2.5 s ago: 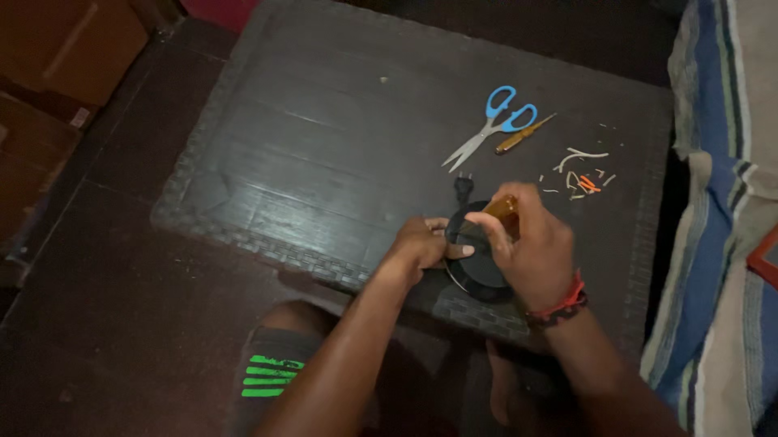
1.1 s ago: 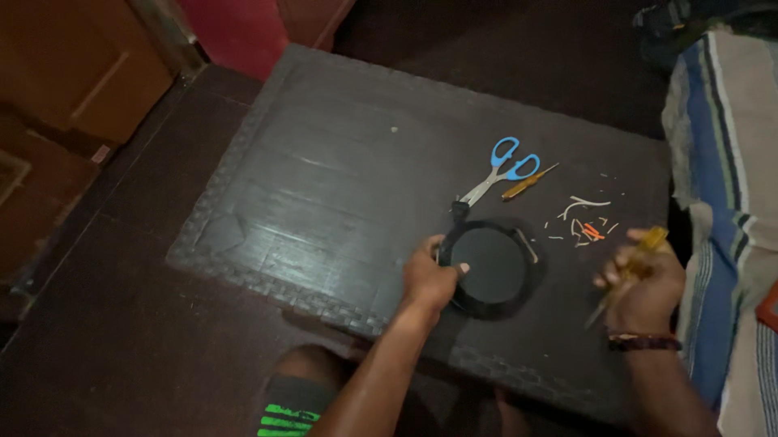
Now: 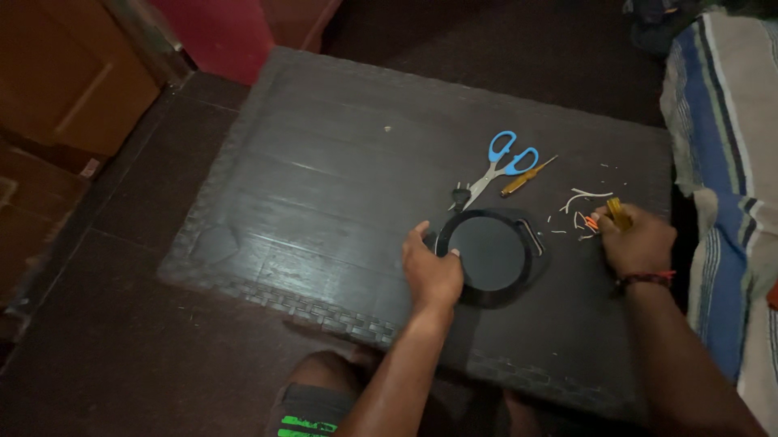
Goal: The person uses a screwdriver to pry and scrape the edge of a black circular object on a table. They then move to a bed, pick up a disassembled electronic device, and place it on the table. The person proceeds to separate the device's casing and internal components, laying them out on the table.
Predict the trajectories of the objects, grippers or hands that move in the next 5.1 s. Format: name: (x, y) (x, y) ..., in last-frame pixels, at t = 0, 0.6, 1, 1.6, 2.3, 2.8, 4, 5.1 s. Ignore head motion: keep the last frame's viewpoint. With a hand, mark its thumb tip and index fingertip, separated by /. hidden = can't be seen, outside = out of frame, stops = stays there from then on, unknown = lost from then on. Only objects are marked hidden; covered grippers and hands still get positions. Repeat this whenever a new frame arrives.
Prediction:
round black device with plug: (486, 255) (492, 251) (484, 257) (531, 295) (524, 291) (518, 296) (521, 275) (516, 277)
large yellow-handled screwdriver: (620, 217) (629, 228) (558, 300) (584, 290) (518, 279) (527, 279) (526, 265) (527, 261)
left hand: (454, 252)/(425, 223) (467, 263)/(430, 263) (477, 273)/(438, 240) (513, 314)/(502, 259) (511, 307)/(506, 258) (506, 308)/(503, 260) (495, 241)/(488, 218) (507, 296)/(485, 278)
right hand: (598, 217)/(607, 208) (607, 224)/(600, 229) (536, 299)/(529, 302) (551, 284)/(548, 277) (527, 283)/(510, 270) (516, 281)/(500, 265) (504, 259)/(507, 250) (509, 269)/(503, 259)

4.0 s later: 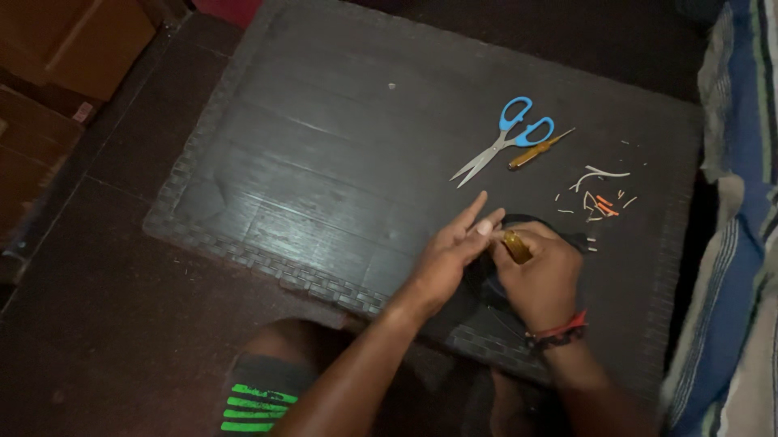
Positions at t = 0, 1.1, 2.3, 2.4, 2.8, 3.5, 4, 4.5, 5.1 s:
round black device with plug: (511, 257) (507, 259) (522, 258) (521, 261) (525, 271) (522, 277) (519, 284) (521, 292) (521, 292)
large yellow-handled screwdriver: (517, 248) (519, 243) (542, 251) (551, 247) (568, 238) (542, 247) (531, 254) stops
left hand: (485, 221)/(483, 194) (495, 278)/(475, 257) (516, 283)/(485, 253) (515, 284)/(485, 251) (501, 295)/(486, 258) (497, 298)/(487, 260) (495, 299)/(493, 262) (496, 301)/(498, 266) (498, 299)/(501, 262)
right hand: (494, 240)/(498, 230) (499, 250)/(494, 240) (515, 257)/(519, 244) (517, 254)/(518, 234) (587, 211)/(561, 202) (542, 248)/(535, 216) (525, 255)/(519, 229) (530, 249)/(548, 199) (529, 264)/(545, 214)

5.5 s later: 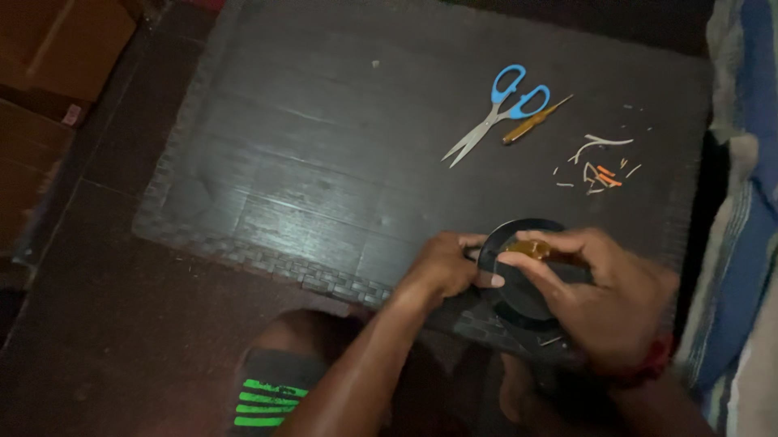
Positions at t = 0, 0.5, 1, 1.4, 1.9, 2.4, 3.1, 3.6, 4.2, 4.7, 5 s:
large yellow-handled screwdriver: (526, 249) (535, 248) (540, 257) (553, 247) (545, 242) (542, 249) (540, 244) (562, 242) (548, 241) (538, 241) (534, 247)
right hand: (511, 254)/(542, 234) (534, 257)/(530, 222) (539, 262)/(540, 208) (516, 248)/(545, 228) (533, 252)/(535, 218) (538, 251)/(542, 200) (542, 254)/(540, 200) (533, 239)/(561, 227) (544, 242)/(536, 218) (533, 249)/(539, 206) (533, 246)/(520, 223)

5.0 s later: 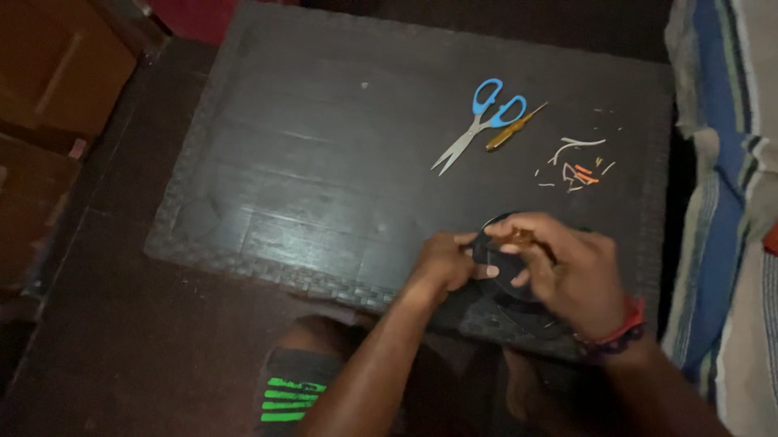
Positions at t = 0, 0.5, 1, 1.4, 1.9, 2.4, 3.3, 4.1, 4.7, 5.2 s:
round black device with plug: (511, 265) (523, 257) (522, 238) (491, 202) (492, 210) (491, 218) (487, 205) (487, 205) (487, 205) (487, 215)
large yellow-handled screwdriver: (517, 238) (541, 239) (654, 225) (630, 155) (597, 142) (603, 163) (537, 251) (543, 233) (549, 229) (575, 219)
left hand: (493, 276)/(487, 249) (498, 274)/(490, 247) (506, 229)/(468, 196) (470, 208)/(429, 175) (466, 229)/(424, 205) (467, 210)/(470, 206) (498, 260)/(494, 274) (502, 230)/(507, 241) (506, 232)/(503, 241) (455, 218)/(426, 200)
right hand: (516, 238)/(503, 217) (511, 232)/(556, 240) (672, 176)/(664, 181) (607, 161)/(608, 152) (582, 147)/(596, 141) (574, 174)/(577, 172) (510, 266)/(498, 265) (514, 242)/(511, 237) (514, 235)/(512, 236) (538, 214)/(537, 210)

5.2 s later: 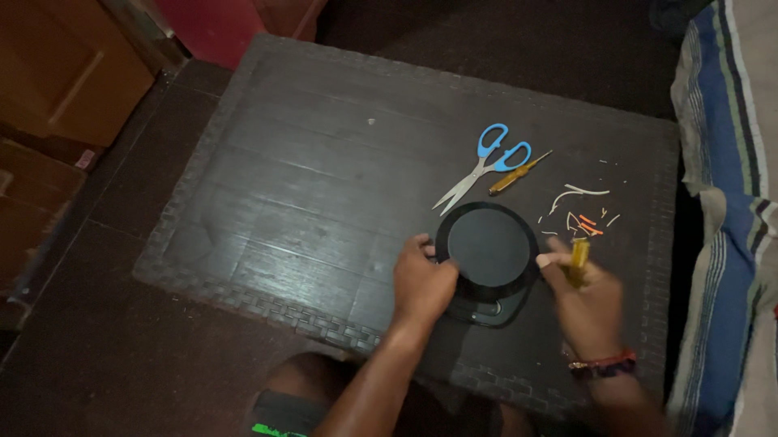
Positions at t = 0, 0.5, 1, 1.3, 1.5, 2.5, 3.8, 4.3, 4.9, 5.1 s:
round black device with plug: (487, 254) (491, 251) (495, 257) (496, 258) (496, 259) (508, 265) stops
large yellow-handled screwdriver: (579, 265) (591, 281) (587, 280) (586, 277) (585, 277) (516, 282) (610, 260) (559, 264) (508, 269) (517, 273)
left hand: (455, 255)/(427, 234) (468, 268)/(448, 224) (466, 261)/(453, 222) (472, 265)/(458, 222) (480, 281)/(455, 223) (499, 295)/(494, 231) (471, 263)/(456, 237) (470, 263)/(446, 239) (494, 290)/(457, 264) (500, 287)/(467, 257)
right hand: (541, 257)/(539, 252) (574, 255)/(568, 253) (570, 258)/(566, 259) (568, 258)/(562, 260) (569, 260)/(565, 261) (516, 288)/(508, 273) (580, 249)/(578, 249) (536, 263)/(537, 255) (491, 270)/(492, 262) (501, 269)/(498, 261)

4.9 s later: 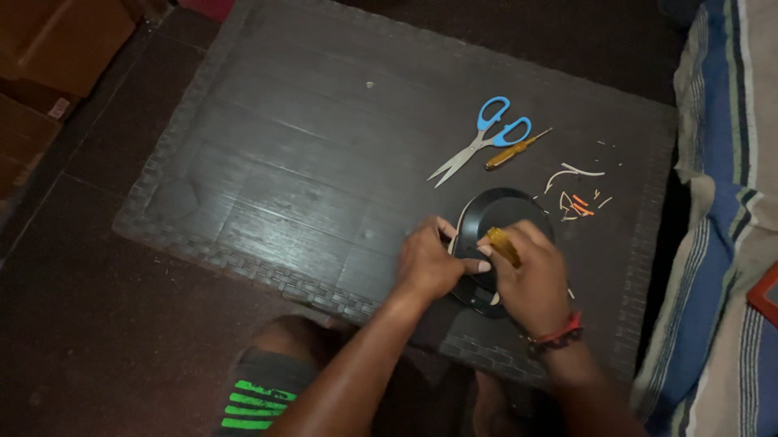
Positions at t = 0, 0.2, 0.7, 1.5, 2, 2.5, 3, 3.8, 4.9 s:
large yellow-handled screwdriver: (503, 246) (513, 251) (516, 254) (531, 247) (534, 245) (530, 248) (508, 251) (505, 262) (514, 250)
left hand: (486, 268)/(451, 240) (493, 264)/(462, 233) (495, 266)/(466, 234) (467, 269)/(460, 232) (466, 274)/(458, 233) (468, 276)/(460, 237) (470, 278)/(462, 241) (470, 273)/(460, 235) (473, 278)/(470, 237)
right hand: (486, 247)/(488, 239) (497, 247)/(494, 239) (494, 249)/(495, 239) (523, 244)/(541, 205) (529, 242)/(556, 200) (528, 245)/(548, 206) (511, 258)/(522, 215) (503, 259)/(497, 239) (507, 255)/(521, 211)

